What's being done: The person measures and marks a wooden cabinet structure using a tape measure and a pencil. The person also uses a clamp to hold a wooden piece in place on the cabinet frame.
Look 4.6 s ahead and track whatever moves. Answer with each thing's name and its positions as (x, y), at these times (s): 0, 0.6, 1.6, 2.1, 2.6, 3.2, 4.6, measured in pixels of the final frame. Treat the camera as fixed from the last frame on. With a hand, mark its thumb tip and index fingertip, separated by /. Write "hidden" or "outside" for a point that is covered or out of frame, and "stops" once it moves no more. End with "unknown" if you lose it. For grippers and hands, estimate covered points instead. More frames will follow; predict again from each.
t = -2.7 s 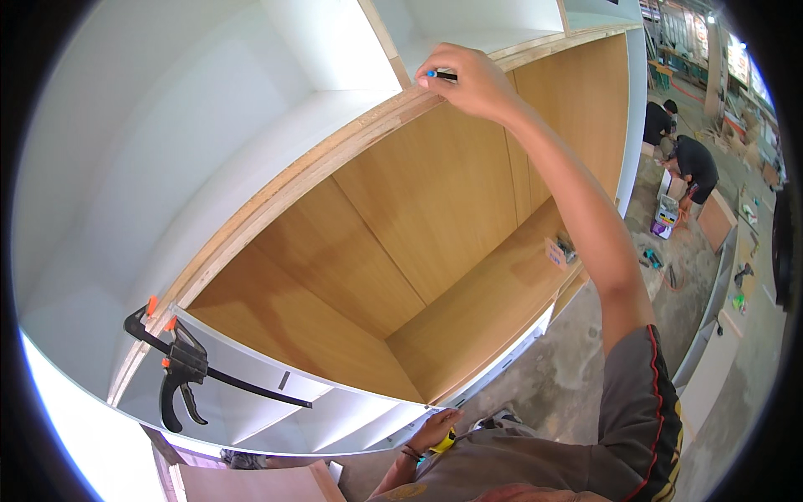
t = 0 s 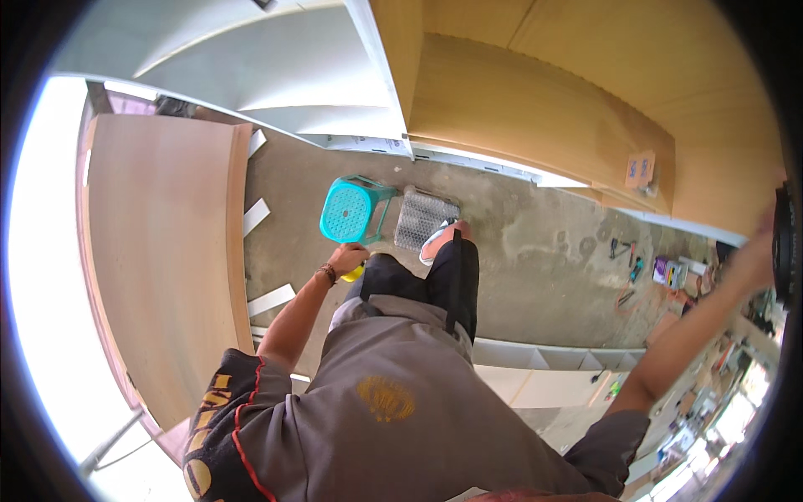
black pencil with blue end: hidden (480, 234) (519, 243) (572, 262) hidden hidden (726, 279)
yellow tape measure: (353, 270) (353, 234) (385, 226) (421, 223) (431, 232) hidden hidden
turquoise plastic stool: (354, 211) (363, 207) (396, 209) (440, 209) (447, 213) (484, 219) (484, 219)
stool with gray patterned top: (424, 218) (424, 218) (492, 233) (549, 246) (552, 236) stops
left hand: (369, 255)/(368, 256) (365, 225)/(352, 211) (398, 212)/(386, 213) (437, 208)/(419, 206) (442, 223)/(424, 207) (492, 198)/(477, 180) (583, 230)/(573, 221)
right hand: (730, 188)/(726, 171) (473, 232)/(481, 237) (506, 243)/(511, 240) (563, 261)/(573, 260) (522, 302)/(524, 305) (595, 289)/(588, 285) (729, 271)/(725, 264)

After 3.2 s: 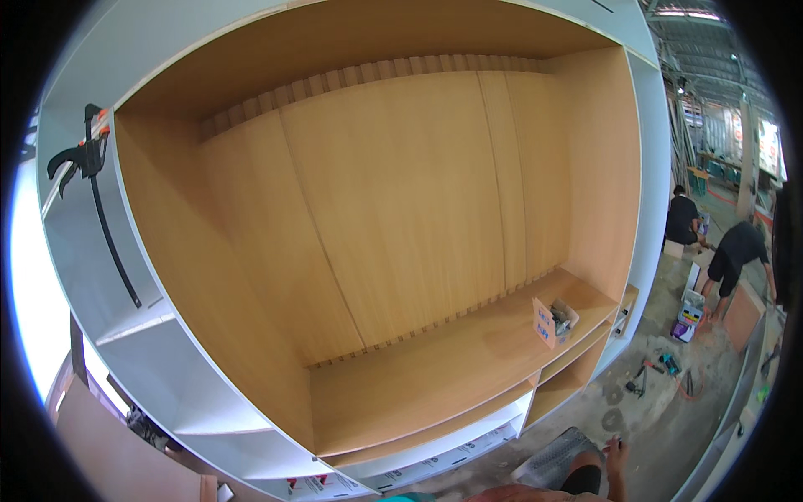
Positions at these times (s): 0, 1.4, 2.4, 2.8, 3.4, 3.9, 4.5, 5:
black pencil with blue end: hidden (633, 222) (574, 14) (527, 7) (539, 11) (579, 126) (618, 187) (632, 117)
yellow tape measure: hidden hidden (551, 369) (548, 376) (535, 330) (593, 265) (608, 188) (516, 143)
left hand: (429, 480)/(409, 475) (524, 425)/(512, 431) (543, 328)/(545, 353) (544, 338)/(544, 359) (534, 298)/(536, 308) (601, 247)/(569, 241) (621, 193)/(595, 171) (536, 144)/(523, 147)
right hand: (615, 437)/(606, 446) (621, 216)/(615, 224) (554, 12)/(555, 12) (513, 9)/(529, 15) (528, 7)/(527, 11) (569, 121)/(565, 127) (608, 189)/(603, 195) (615, 122)/(616, 121)

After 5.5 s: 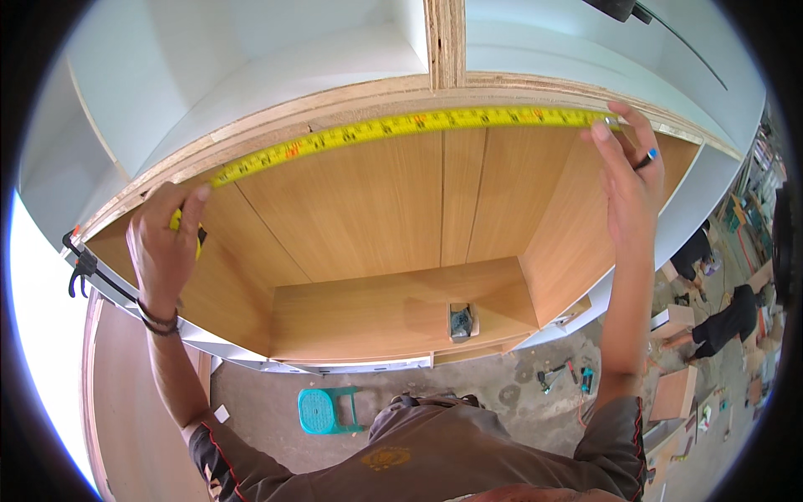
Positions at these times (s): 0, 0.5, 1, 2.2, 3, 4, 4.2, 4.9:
black pencil with blue end: (646, 159) (614, 118) (608, 117) (563, 105) (563, 112) (577, 112) (579, 113) (602, 116)
yellow tape measure: (186, 235) (186, 209) (188, 202) (178, 201) (171, 198) (161, 202) stops
left hand: (203, 188)/(191, 204) (211, 149)/(187, 178) (219, 139)/(186, 175) (226, 133)/(187, 169) (227, 133)/(184, 170) (213, 143)/(173, 175) (214, 139)/(175, 170) (221, 142)/(173, 185)
right hand: (597, 125)/(609, 105) (582, 93)/(578, 84) (574, 97)/(572, 90) (539, 93)/(524, 88) (556, 98)/(540, 91) (538, 91)/(529, 84) (539, 92)/(528, 83) (661, 90)/(600, 48)

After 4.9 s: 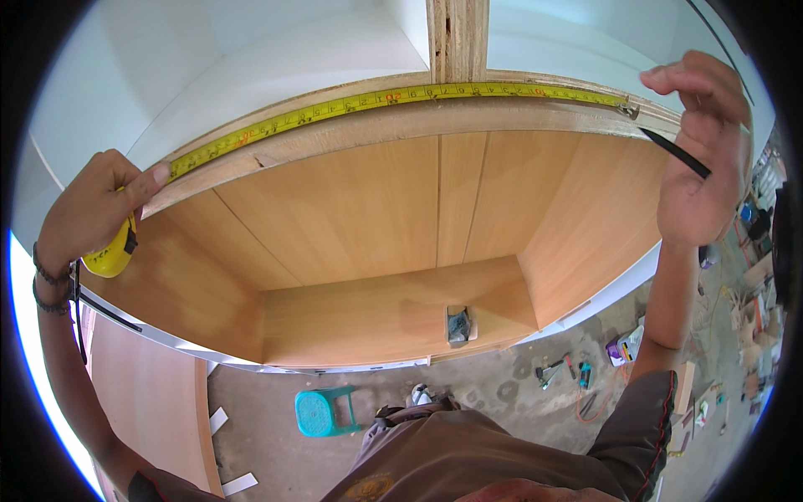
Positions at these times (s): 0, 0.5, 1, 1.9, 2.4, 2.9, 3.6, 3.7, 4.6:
black pencil with blue end: (675, 152) (611, 88) (564, 68) (570, 75) (569, 77) (564, 75) stops
right hand: (757, 145)/(675, 56) (575, 85)/(554, 48) (509, 78)/(501, 57) (518, 80)/(508, 60) (518, 81)/(512, 64) (500, 80)/(511, 73) (504, 76)/(510, 68) (499, 76)/(507, 67) (515, 77)/(511, 63)

